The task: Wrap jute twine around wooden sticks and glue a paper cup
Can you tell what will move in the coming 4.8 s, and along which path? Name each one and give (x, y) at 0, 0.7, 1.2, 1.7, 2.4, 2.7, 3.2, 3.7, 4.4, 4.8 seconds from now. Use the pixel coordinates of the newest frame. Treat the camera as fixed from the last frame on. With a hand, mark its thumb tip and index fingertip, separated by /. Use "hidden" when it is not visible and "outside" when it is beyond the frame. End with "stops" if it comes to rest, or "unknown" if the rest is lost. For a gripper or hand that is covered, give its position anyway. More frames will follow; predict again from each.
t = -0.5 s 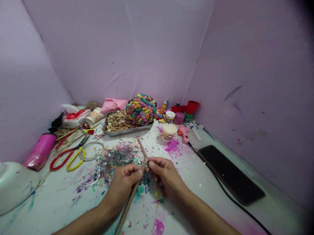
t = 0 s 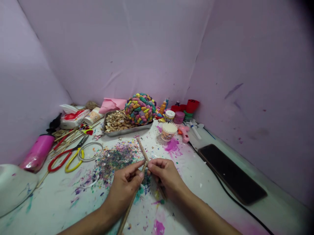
left hand: (146, 173)/(146, 162) (144, 174)/(144, 163) (145, 175)/(147, 164) (145, 175)/(147, 163) (145, 174)/(146, 165) (145, 173)/(146, 166) (145, 171)/(142, 167) (144, 167)/(143, 175) (146, 161)/(140, 175) (147, 161)/(142, 172)

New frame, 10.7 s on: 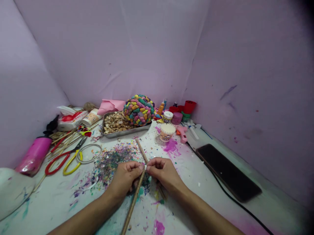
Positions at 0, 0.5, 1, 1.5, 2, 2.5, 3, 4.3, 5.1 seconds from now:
left hand: (146, 166)/(144, 174) (147, 167)/(142, 179) (148, 173)/(143, 176) (144, 173)/(144, 176) (144, 174)/(145, 172) (145, 175)/(146, 173) (146, 176)/(149, 173) (146, 173)/(147, 171) (145, 172)/(146, 172)

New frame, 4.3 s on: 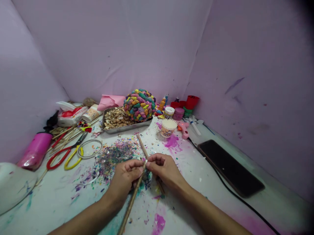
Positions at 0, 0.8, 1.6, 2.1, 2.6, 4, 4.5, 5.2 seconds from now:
left hand: (147, 168)/(148, 166) (146, 167)/(147, 167) (144, 167)/(143, 171) (148, 168)/(146, 172) (148, 168)/(146, 171) (147, 164)/(143, 169) stops
right hand: (146, 164)/(147, 163) (147, 167)/(145, 161) (146, 166)/(146, 170) (148, 167)/(146, 171) (148, 167)/(146, 169) (149, 166)/(145, 163) stops

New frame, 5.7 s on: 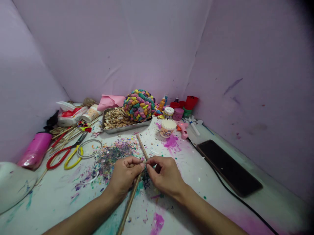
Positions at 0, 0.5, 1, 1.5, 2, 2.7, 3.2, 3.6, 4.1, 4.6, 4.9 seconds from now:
left hand: (147, 164)/(144, 166) (147, 166)/(144, 168) (147, 167)/(145, 169) (147, 167)/(146, 172) (142, 169)/(145, 175) (142, 166)/(143, 171) (143, 166)/(143, 171) (144, 165)/(142, 170) (146, 166)/(142, 170) (147, 177)/(142, 178) (148, 178)/(140, 183)
right hand: (149, 166)/(144, 168) (150, 166)/(145, 169) (150, 166)/(145, 170) (150, 168)/(145, 171) (151, 169)/(146, 172) (148, 169)/(144, 170) (150, 167)/(148, 171) (147, 168)/(143, 169) (148, 167)/(144, 171) (150, 169)/(147, 172) (156, 164)/(154, 165)

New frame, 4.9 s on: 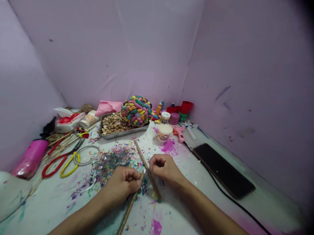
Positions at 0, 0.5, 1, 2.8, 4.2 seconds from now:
jute-wrapped wooden stick: (131, 204) (131, 200) (133, 200) (126, 165) (165, 143)
left hand: (145, 183)/(138, 189) (143, 179)/(138, 183) (144, 182)/(139, 187) (119, 163)/(123, 178) (128, 163)/(128, 175)
right hand: (153, 169)/(151, 170) (146, 173)/(145, 172) (151, 168)/(149, 170) (132, 190)/(127, 197) (163, 150)/(160, 150)

